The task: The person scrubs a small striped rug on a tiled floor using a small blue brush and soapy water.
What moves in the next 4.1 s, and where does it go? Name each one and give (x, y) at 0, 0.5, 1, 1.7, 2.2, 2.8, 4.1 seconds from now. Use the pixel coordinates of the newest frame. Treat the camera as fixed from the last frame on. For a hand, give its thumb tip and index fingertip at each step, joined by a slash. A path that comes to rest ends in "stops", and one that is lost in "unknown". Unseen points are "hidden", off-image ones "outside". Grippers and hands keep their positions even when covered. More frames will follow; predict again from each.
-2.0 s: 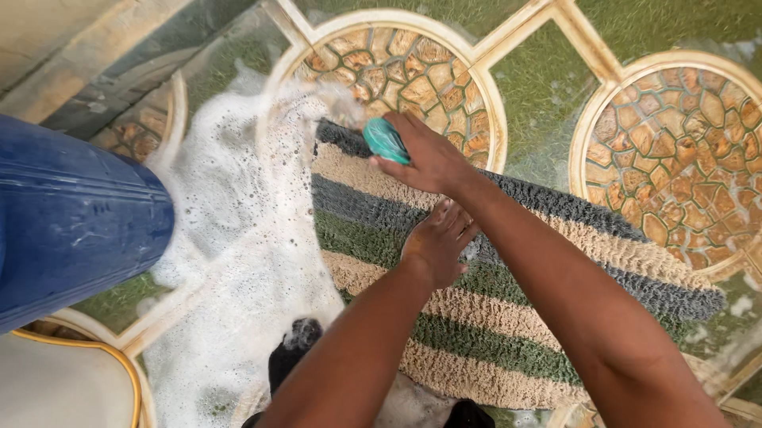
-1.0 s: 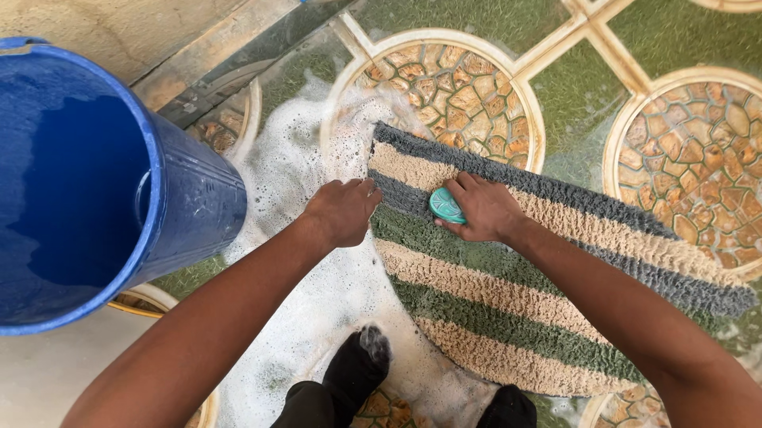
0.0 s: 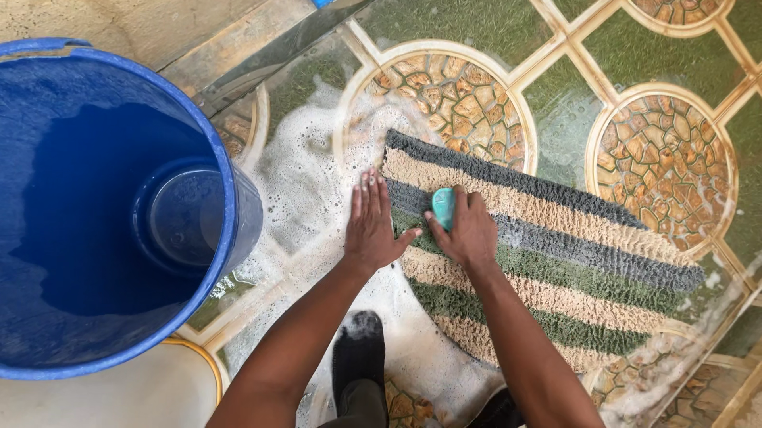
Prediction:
small turquoise scrub brush: (444, 207) (395, 153) (385, 149) (376, 127) (468, 200) (400, 168) (393, 138)
left hand: (420, 233)/(382, 179) (412, 238)/(358, 172) (406, 242)/(347, 167) (407, 243)/(348, 169) (405, 239)/(356, 165) (406, 242)/(357, 176) (416, 245)/(371, 186)
right hand: (430, 216)/(459, 192) (384, 162)/(402, 131) (372, 157)/(394, 125) (365, 137)/(389, 107) (451, 202)/(482, 185) (391, 174)/(425, 151) (375, 143)/(410, 119)

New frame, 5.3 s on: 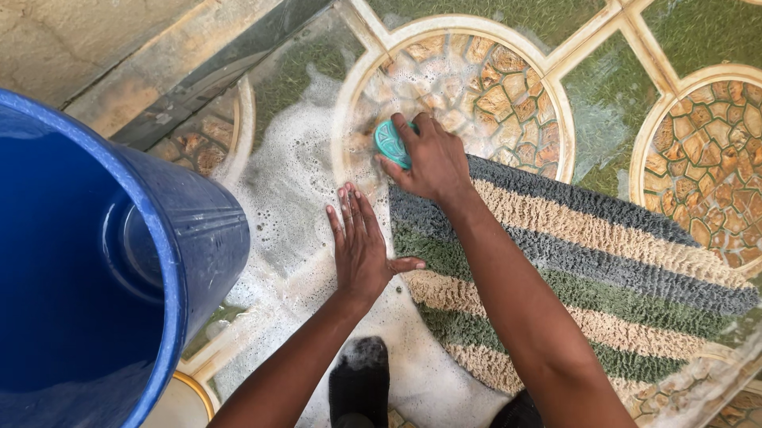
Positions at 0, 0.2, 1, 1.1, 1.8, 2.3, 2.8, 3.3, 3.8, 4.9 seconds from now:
small turquoise scrub brush: (393, 143) (393, 228) (582, 242) (576, 250) (589, 250) (432, 215) (384, 205) (403, 200) (486, 249) (447, 268)
left hand: (426, 270)/(353, 194) (421, 264)/(349, 196) (406, 263)/(402, 206) (412, 264)/(402, 200) (410, 284)/(382, 190) (404, 278)/(367, 188) (400, 273)/(365, 192) (401, 289)/(364, 194) (397, 276)/(365, 193) (391, 245)/(383, 201)
right hand: (381, 162)/(397, 122) (386, 245)/(389, 200) (563, 234)/(604, 237) (557, 246)/(596, 250) (563, 238)/(602, 245) (422, 221)/(454, 204) (371, 215)/(406, 193) (386, 208)/(426, 189) (466, 245)/(508, 241) (432, 275)/(457, 258)

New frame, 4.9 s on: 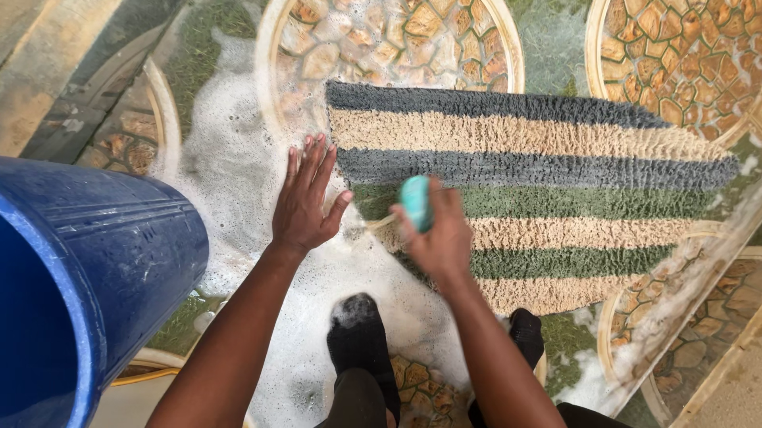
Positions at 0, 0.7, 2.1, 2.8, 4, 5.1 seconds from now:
small turquoise scrub brush: (416, 202) (470, 222) (482, 240) (455, 259) (418, 271) (567, 127)
left hand: (349, 191)/(331, 146) (367, 204)/(351, 153) (375, 194)/(356, 146) (374, 191)/(355, 144) (366, 194)/(345, 144) (347, 177)/(343, 144)
right hand: (400, 212)/(427, 189) (451, 226)/(484, 208) (463, 243)/(502, 226) (440, 265)/(477, 246) (408, 276)/(441, 252) (542, 122)/(587, 121)

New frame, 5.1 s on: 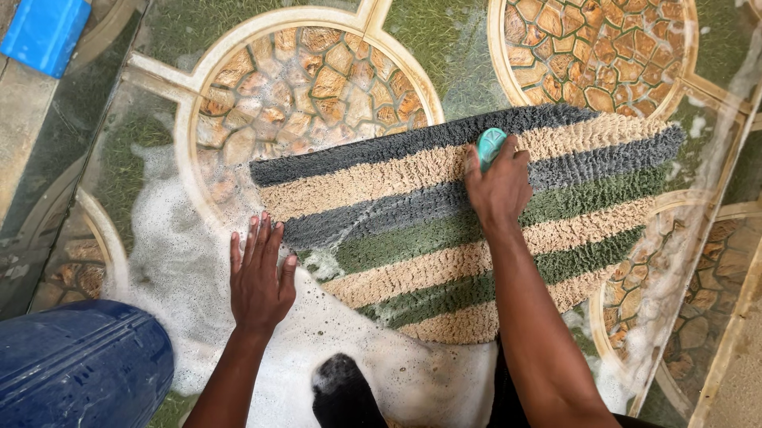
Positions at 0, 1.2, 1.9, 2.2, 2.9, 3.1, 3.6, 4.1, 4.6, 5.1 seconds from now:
small turquoise scrub brush: (491, 147) (295, 159) (225, 190) (261, 171) (261, 208) (285, 183) (338, 185) (341, 220) (337, 225) (287, 273)
left hand: (290, 256)/(279, 225) (314, 263)/(234, 219) (315, 267)/(225, 223) (313, 264)/(210, 226) (307, 279)/(211, 219) (275, 268)/(229, 227) (243, 274)/(233, 239) (233, 276)/(228, 247) (234, 264)/(236, 244) (225, 258)/(229, 241)
right hand: (465, 150)/(509, 136) (277, 170)/(311, 138) (215, 204)/(247, 156) (250, 189)/(275, 137) (253, 232)/(262, 179) (273, 200)/(291, 151) (310, 201)/(348, 160) (319, 230)/(354, 193) (316, 239)/(350, 198) (280, 296)/(288, 246)

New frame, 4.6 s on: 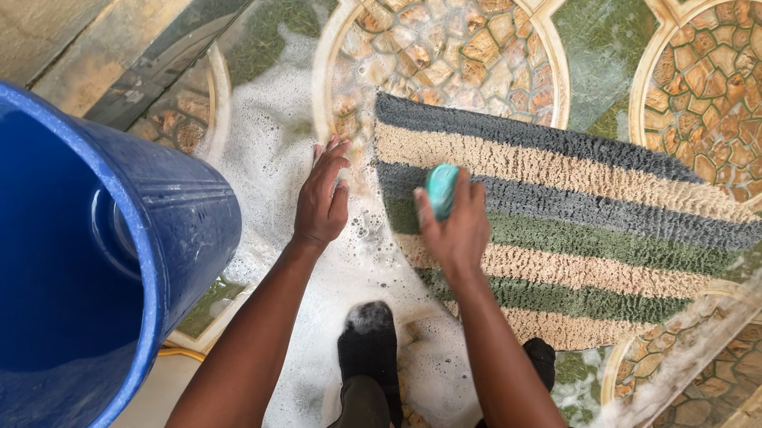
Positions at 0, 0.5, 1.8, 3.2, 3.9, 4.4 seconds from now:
small turquoise scrub brush: (443, 189) (380, 212) (464, 244) (468, 327) (476, 329) (432, 332)
left hand: (341, 183)/(349, 166) (337, 173)/(346, 160) (401, 212)/(362, 149) (439, 248)/(443, 206) (452, 230)/(440, 188) (465, 231)/(453, 180)
right hand: (421, 193)/(464, 170) (367, 230)/(389, 189) (443, 264)/(469, 216) (457, 343)/(475, 301) (462, 338)/(489, 316) (429, 340)/(458, 320)

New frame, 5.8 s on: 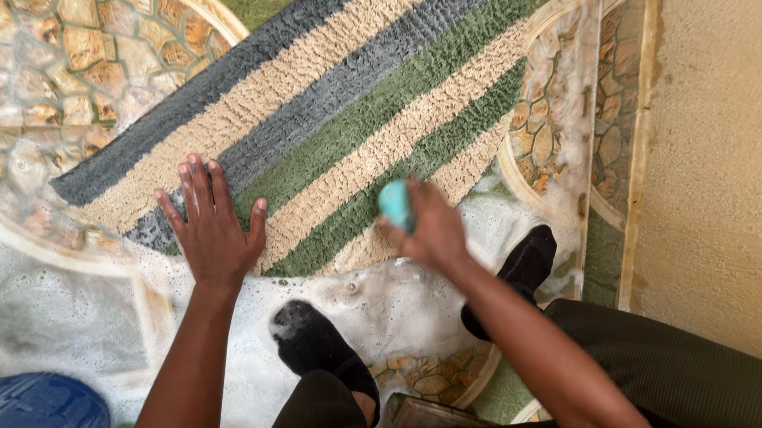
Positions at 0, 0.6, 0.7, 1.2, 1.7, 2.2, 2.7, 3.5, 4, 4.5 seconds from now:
small turquoise scrub brush: (398, 206) (386, 220) (444, 162) (340, 273) (336, 251) (410, 143) (419, 144) (443, 123) (401, 122) (315, 230)
left hand: (260, 202)/(210, 165) (262, 205)/(213, 166) (261, 206)/(212, 169) (255, 204)/(209, 167) (253, 204)/(205, 168) (256, 206)/(209, 171) (256, 206)/(208, 170) (202, 196)/(143, 175) (162, 209)/(97, 191) (160, 200)/(92, 180)
right hand: (386, 221)/(408, 189) (376, 240)/(397, 198) (429, 175)/(458, 146) (338, 292)/(342, 241) (329, 258)/(351, 223) (392, 157)/(423, 126) (404, 159)/(432, 123) (421, 133)/(460, 103) (386, 139)/(413, 102) (312, 256)/(322, 207)

